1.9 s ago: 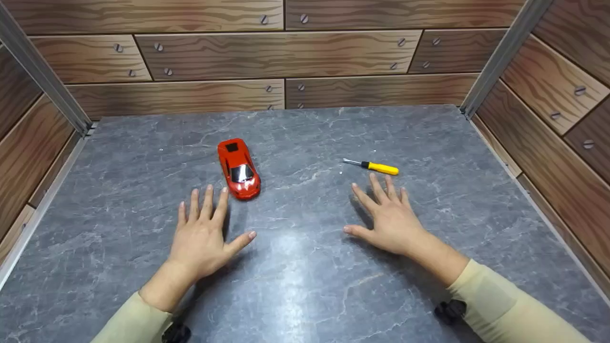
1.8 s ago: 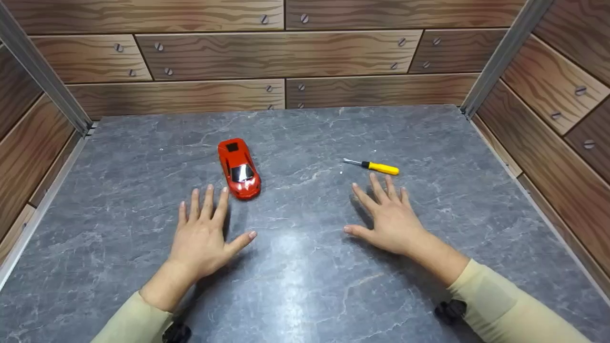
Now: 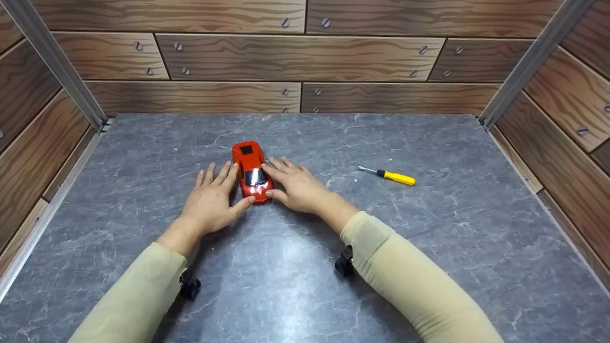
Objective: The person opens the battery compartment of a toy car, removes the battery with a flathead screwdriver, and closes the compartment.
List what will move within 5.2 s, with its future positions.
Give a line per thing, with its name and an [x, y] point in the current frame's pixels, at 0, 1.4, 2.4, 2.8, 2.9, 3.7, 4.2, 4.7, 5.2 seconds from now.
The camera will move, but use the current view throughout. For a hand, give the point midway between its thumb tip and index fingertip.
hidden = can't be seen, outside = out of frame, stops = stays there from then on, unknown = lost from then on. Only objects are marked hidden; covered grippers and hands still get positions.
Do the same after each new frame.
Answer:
red toy car: [252, 171] [263, 190] [302, 209] [313, 213] stops
left hand: [256, 184] [270, 206] [305, 225] unknown
right hand: [274, 183] [286, 207] [323, 229] [335, 234] [336, 234] [343, 208] [333, 193] [329, 194] [337, 200]

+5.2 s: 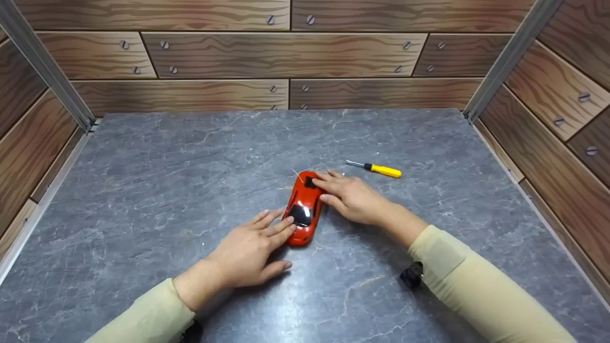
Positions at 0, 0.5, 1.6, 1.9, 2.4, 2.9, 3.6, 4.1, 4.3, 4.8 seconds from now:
left hand: [303, 247] [290, 239] [283, 229] [283, 228] [285, 224] [285, 223] [284, 222] [283, 222] [283, 221] [282, 210]
right hand: [325, 193] [335, 208] [339, 224] [340, 220] [337, 217] [338, 217] [339, 217] [338, 216] [340, 214] [347, 205]

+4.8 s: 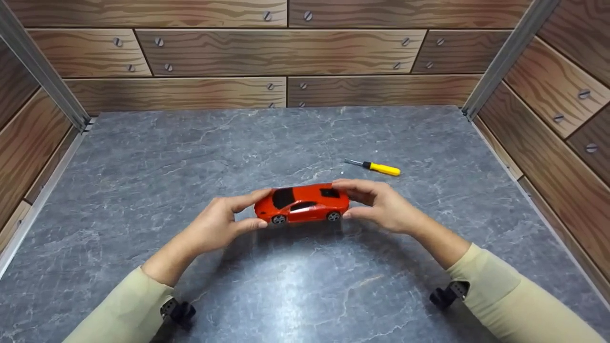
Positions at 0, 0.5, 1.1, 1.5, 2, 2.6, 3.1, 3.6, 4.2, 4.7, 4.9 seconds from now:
red toy car: [302, 204] [305, 194] [306, 186] [306, 177] [304, 188] [301, 196] [300, 200] stops
black battery cover: hidden hidden hidden [307, 179] [306, 188] [303, 195] [301, 199] stops
left hand: [280, 210] [279, 198] [276, 184] [273, 170] [277, 180] [279, 192] [278, 197] stops
right hand: [346, 205] [353, 196] [356, 182] [360, 170] [351, 179] [343, 189] [341, 193] [340, 196] stops

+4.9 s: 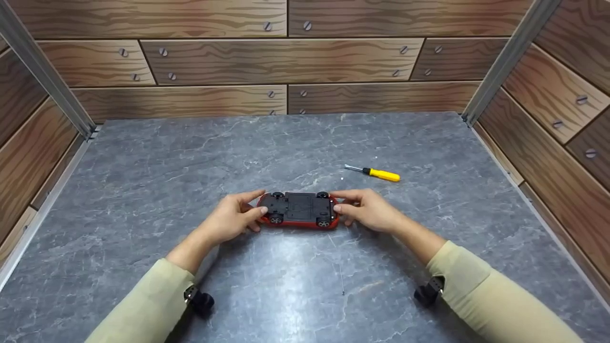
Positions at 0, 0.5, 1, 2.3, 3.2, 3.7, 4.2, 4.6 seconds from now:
left hand: [277, 203] [273, 206] [282, 220] [285, 205] [301, 194] [302, 194] [295, 203] [297, 212]
right hand: [341, 205] [343, 200] [335, 209] [336, 230] [330, 251] [329, 251] [328, 226] [325, 205]

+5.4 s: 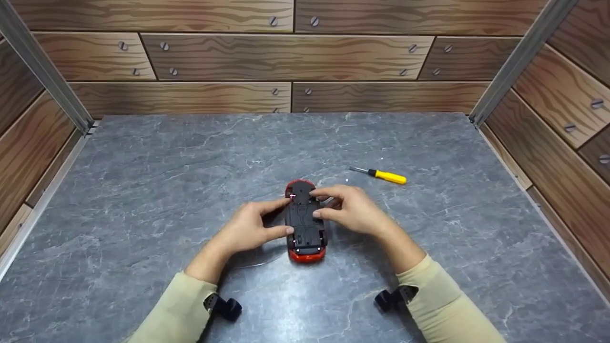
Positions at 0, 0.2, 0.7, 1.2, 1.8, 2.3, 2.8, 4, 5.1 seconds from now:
black battery cover: [304, 216] [304, 216] [304, 216] [304, 216] [304, 216] [304, 216] [305, 215] [305, 213] [336, 182]
right hand: [321, 207] [320, 209] [319, 211] [319, 212] [319, 213] [319, 213] [320, 212] [322, 205] [358, 189]

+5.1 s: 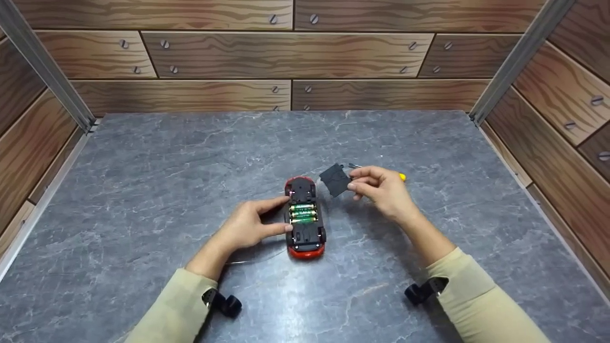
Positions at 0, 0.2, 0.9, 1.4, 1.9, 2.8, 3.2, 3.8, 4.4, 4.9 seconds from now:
right hand: [357, 186] [362, 186] [362, 189] [361, 191] [358, 193] [356, 195] [357, 195] [381, 173] [393, 168] [388, 175]

